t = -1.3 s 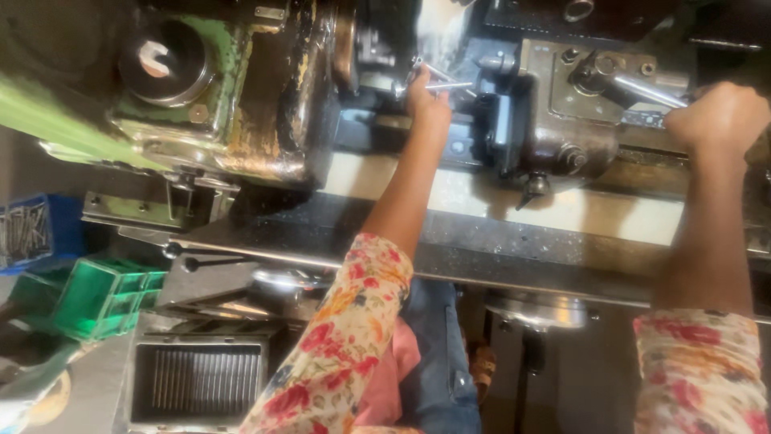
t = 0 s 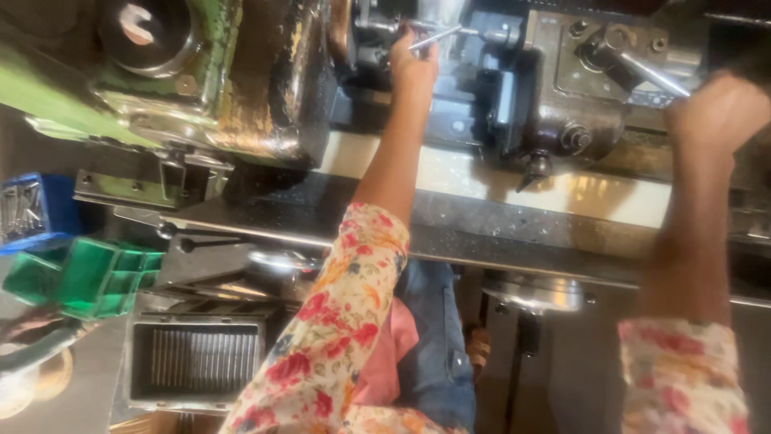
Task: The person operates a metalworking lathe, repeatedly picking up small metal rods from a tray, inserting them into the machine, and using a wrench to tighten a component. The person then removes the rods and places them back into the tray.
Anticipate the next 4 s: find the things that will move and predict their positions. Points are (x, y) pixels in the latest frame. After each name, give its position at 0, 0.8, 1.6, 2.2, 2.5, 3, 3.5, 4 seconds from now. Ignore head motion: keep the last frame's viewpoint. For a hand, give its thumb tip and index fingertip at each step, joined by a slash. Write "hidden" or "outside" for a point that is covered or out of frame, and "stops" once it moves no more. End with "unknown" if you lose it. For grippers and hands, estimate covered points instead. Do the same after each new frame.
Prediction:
small steel rod: (436, 37) hidden (347, 352) (354, 364) (359, 361) (197, 358) hidden hidden
small metal wrench-like clamp: hidden hidden (347, 349) (351, 354) (356, 338) (454, 322) (442, 327) (455, 329)
left hand: (438, 22)/(413, 12) (301, 267)/(290, 258) (372, 340)/(358, 349) (341, 309)/(353, 319) (342, 327)/(356, 320) (205, 338)/(185, 325) (156, 400)/(173, 373) (155, 425)/(171, 407)
right hand: (686, 105)/(720, 94) (494, 225)/(503, 220) (393, 323)/(388, 337) (348, 342)/(365, 344) (367, 343)/(371, 336) (446, 323)/(458, 318) (433, 330)/(447, 323) (453, 331)/(460, 329)

